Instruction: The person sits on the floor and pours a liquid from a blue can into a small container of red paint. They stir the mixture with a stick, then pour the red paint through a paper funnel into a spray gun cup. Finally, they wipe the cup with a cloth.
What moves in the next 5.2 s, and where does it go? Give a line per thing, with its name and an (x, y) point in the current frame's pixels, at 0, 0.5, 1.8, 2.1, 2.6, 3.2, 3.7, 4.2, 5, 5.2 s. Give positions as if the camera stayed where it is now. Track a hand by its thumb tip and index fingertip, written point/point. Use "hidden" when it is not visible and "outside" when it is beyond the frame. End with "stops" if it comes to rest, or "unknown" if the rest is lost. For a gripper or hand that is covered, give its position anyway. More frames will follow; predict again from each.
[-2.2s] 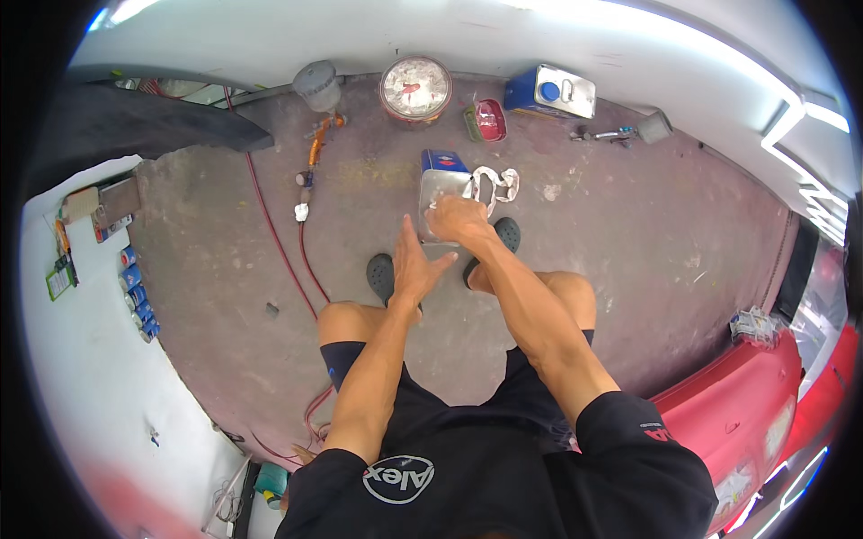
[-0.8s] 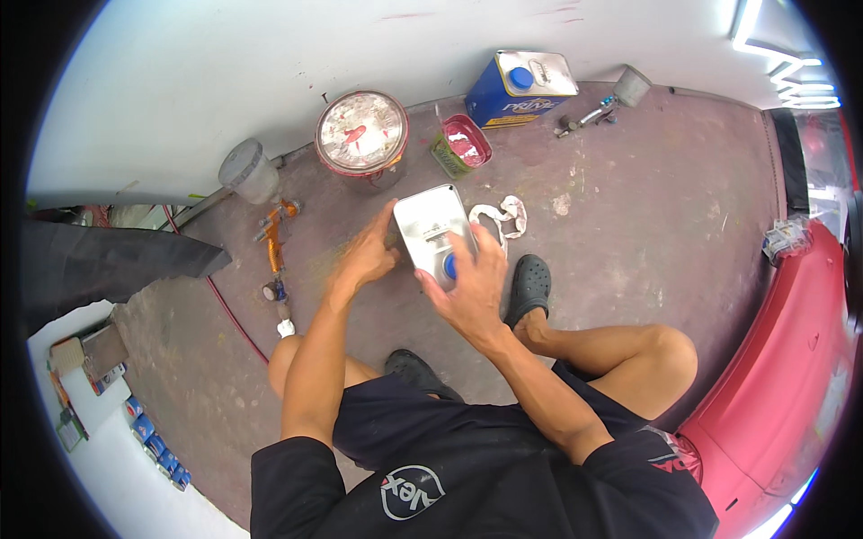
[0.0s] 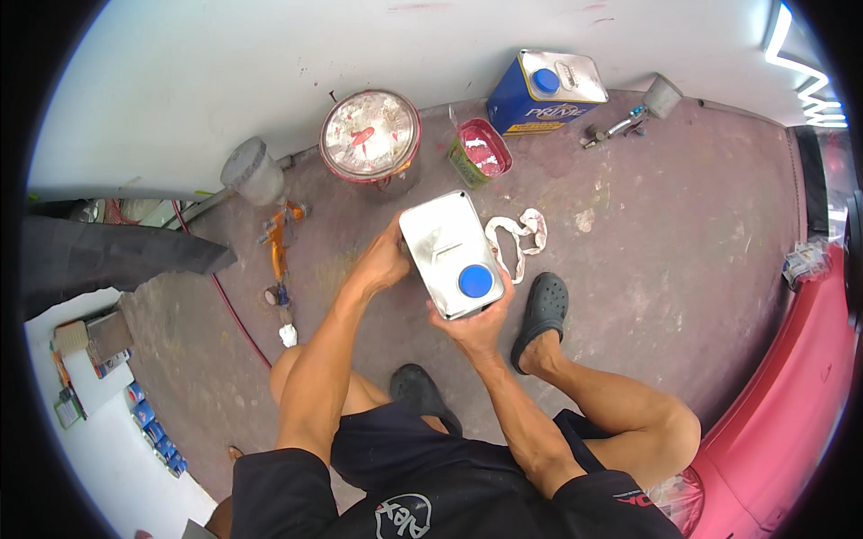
blue Prime thinner can: (452, 256) (479, 244) (481, 248) (482, 249) (482, 252) (482, 252) (484, 252) (485, 246) (543, 253) (571, 242)
left hand: (416, 258)/(418, 213) (440, 256)/(433, 210) (452, 254)/(441, 229) (452, 257)/(442, 232) (452, 256)/(443, 231) (453, 255)/(443, 236) (454, 255)/(445, 235) (452, 251)/(444, 230) (447, 238)/(457, 210) (446, 242)/(457, 216)
right hand: (429, 307)/(497, 262) (464, 292)/(532, 249) (490, 261)/(535, 231) (492, 263)/(536, 234) (493, 262)/(535, 233) (493, 261)/(535, 233) (494, 262)/(536, 234) (489, 267)/(535, 234) (538, 306)/(593, 267) (566, 288)/(619, 260)

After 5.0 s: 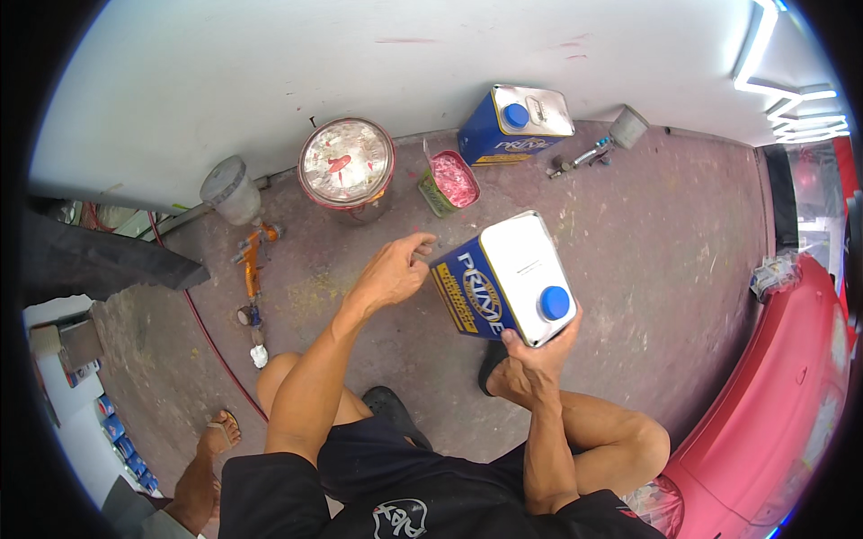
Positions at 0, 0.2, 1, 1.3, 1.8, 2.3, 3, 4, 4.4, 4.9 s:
blue Prime thinner can: (510, 279) (536, 269) (536, 189) stops
flat paint stirring stick: (430, 156) (430, 156) (430, 156) (430, 156) (428, 157) (460, 173) (451, 160) (450, 166) (450, 150) (460, 168)
left hand: (418, 265)/(427, 237) (416, 268)/(427, 243) (406, 274)/(412, 248) (408, 264)/(412, 239) (436, 158)/(418, 148) (456, 175)/(452, 171) (444, 155)/(429, 162) (444, 161)/(436, 163) (440, 145)/(431, 143) (452, 169)/(447, 166)
right hand: (505, 329)/(557, 292) (531, 312)/(583, 284) (526, 219)/(572, 205) (523, 224)/(573, 211) (558, 288)/(592, 257) (494, 431)/(504, 387) (692, 498)/(679, 499) (728, 495)/(706, 534) (711, 497)/(680, 526) (645, 493)/(640, 509)

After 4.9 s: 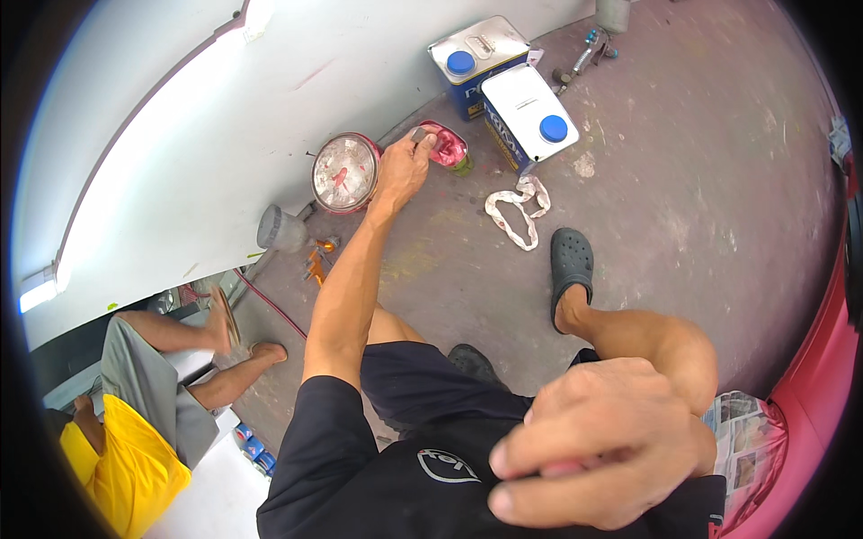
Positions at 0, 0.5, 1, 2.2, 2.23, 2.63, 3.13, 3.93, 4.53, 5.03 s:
flat paint stirring stick: (423, 137) (410, 137) (413, 134) (406, 132) (407, 132) (422, 138) (414, 135) (411, 130) (419, 134) (383, 126)
left hand: (430, 137)/(430, 135) (416, 132)/(415, 135) (416, 131)/(416, 127) (410, 129)/(408, 134) (410, 130)/(407, 137) (424, 133)/(424, 132) (413, 132)/(413, 135) (412, 126)/(411, 131) (423, 131)/(421, 130) (362, 108)/(371, 117)
right hand: (523, 474)/(491, 490) (507, 381)/(489, 350) (511, 373)/(502, 332) (520, 377)/(513, 331) (520, 378)/(513, 331) (520, 375)/(514, 328) (518, 375)/(512, 328) (529, 371)/(517, 333) (526, 376)/(516, 335) (520, 380)/(513, 331)

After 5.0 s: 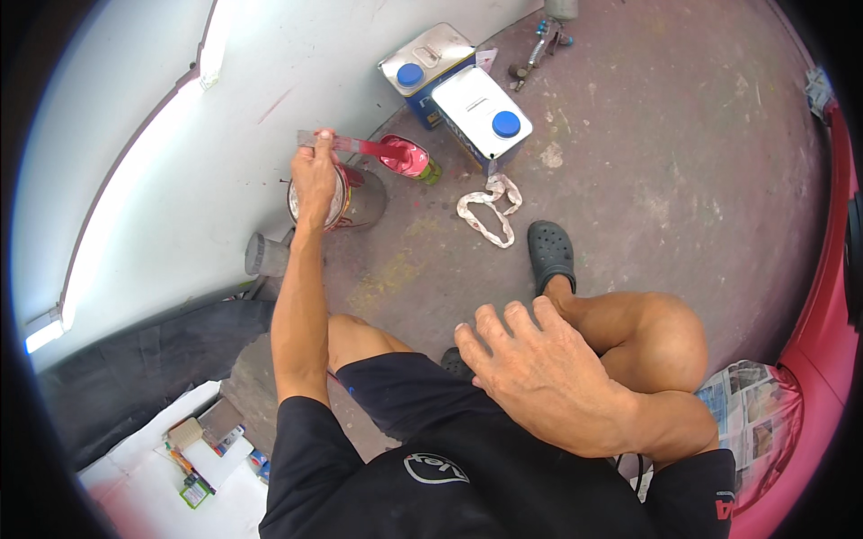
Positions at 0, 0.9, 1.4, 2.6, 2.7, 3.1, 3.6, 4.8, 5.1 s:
blue Prime thinner can: (479, 117) (479, 117) (479, 117) (481, 121) (480, 126) (479, 164) (475, 187) (495, 193) (496, 194)
flat paint stirring stick: (348, 144) (384, 149) (377, 142) (386, 146) (386, 150) (381, 151) (371, 157) (379, 159) (378, 159)
left hand: (327, 129)/(338, 136) (387, 141)/(387, 147) (378, 137)/(378, 139) (390, 143)/(393, 152) (390, 146)/(393, 155) (384, 146)/(385, 146) (374, 155)/(377, 151) (381, 158)/(383, 153) (382, 157)/(383, 151)
right hand: (493, 373)/(480, 325) (498, 363)/(482, 322) (500, 362)/(484, 321) (493, 139)/(519, 79) (497, 141)/(514, 78) (520, 176)/(487, 101) (509, 185)/(456, 132) (522, 185)/(473, 136) (522, 187)/(476, 137)

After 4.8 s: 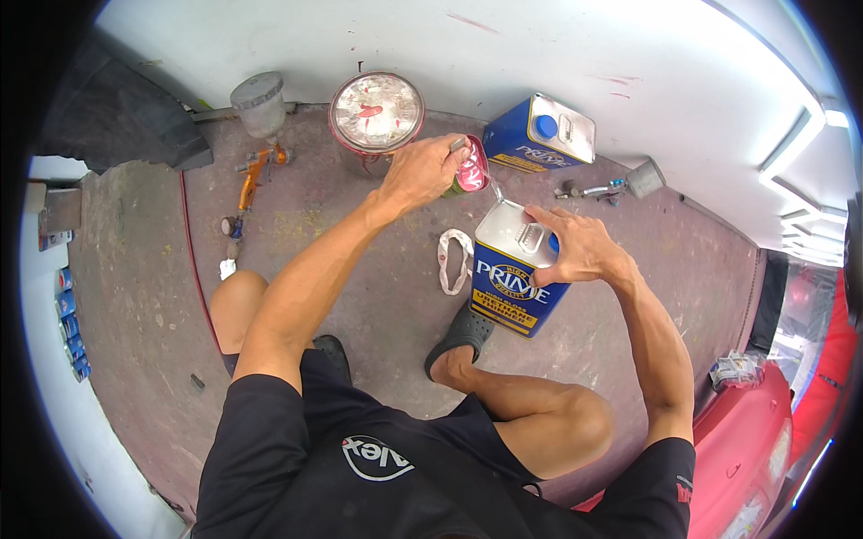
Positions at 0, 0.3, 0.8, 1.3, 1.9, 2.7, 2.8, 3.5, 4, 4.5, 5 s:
blue Prime thinner can: (518, 267) (517, 268) (518, 270) (517, 251) (536, 209) (529, 186) (529, 186) (536, 193) stops
flat paint stirring stick: (458, 148) (457, 147) (457, 147) (460, 146) (458, 132) (458, 138) (456, 138) (470, 138) (449, 132) (466, 147) (454, 136)
left hand: (466, 152)/(462, 146) (467, 151)/(464, 145) (466, 151)/(463, 146) (468, 151)/(460, 145) (465, 136)/(456, 136) (466, 141)/(458, 139) (466, 140)/(457, 140) (475, 139)/(469, 136) (463, 134)/(447, 133) (479, 147)/(469, 142) (468, 134)/(456, 134)
right hand: (544, 282)/(535, 211) (543, 282)/(536, 214) (542, 282)/(537, 214) (540, 286)/(539, 210) (546, 248)/(562, 184) (532, 223)/(554, 168) (530, 224)/(555, 167) (467, 426)/(487, 365) (470, 425)/(471, 376) stops

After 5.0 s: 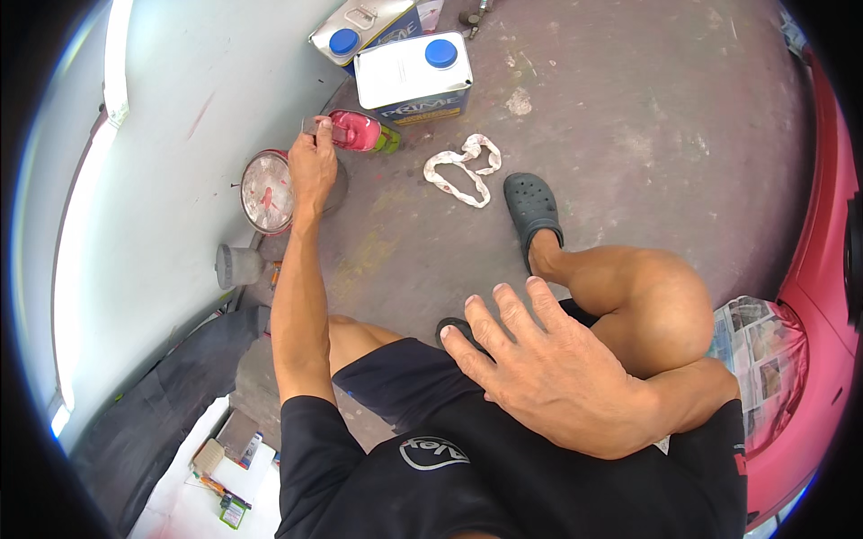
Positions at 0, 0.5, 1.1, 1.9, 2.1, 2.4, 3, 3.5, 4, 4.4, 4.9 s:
flat paint stirring stick: (325, 129) (334, 128) (327, 129) (308, 127) (282, 131) (251, 135) (310, 128) stops
orange spray gun with grey cup: (271, 271) (271, 271) (271, 271) (271, 271) (271, 271) (271, 271) (271, 271) (285, 271) (274, 283) (289, 280) (295, 253)
left hand: (326, 119)/(329, 123) (338, 119)/(338, 120) (329, 119)/(331, 123) (293, 117)/(299, 121) (250, 123)/(260, 122) (210, 131)/(224, 124) (308, 151)/(296, 151) (295, 279)/(287, 276) (291, 288)/(294, 285) (308, 286)/(301, 277) (311, 259)/(312, 253)
right hand: (497, 373)/(458, 328) (494, 372)/(455, 328) (494, 373)/(455, 331) (495, 373)/(461, 331) (494, 374)/(459, 333) (497, 371)/(458, 326) (512, 384)/(454, 326) (495, 367)/(443, 312) (453, 338)/(399, 292) (443, 320)/(398, 277) (470, 343)/(433, 297)

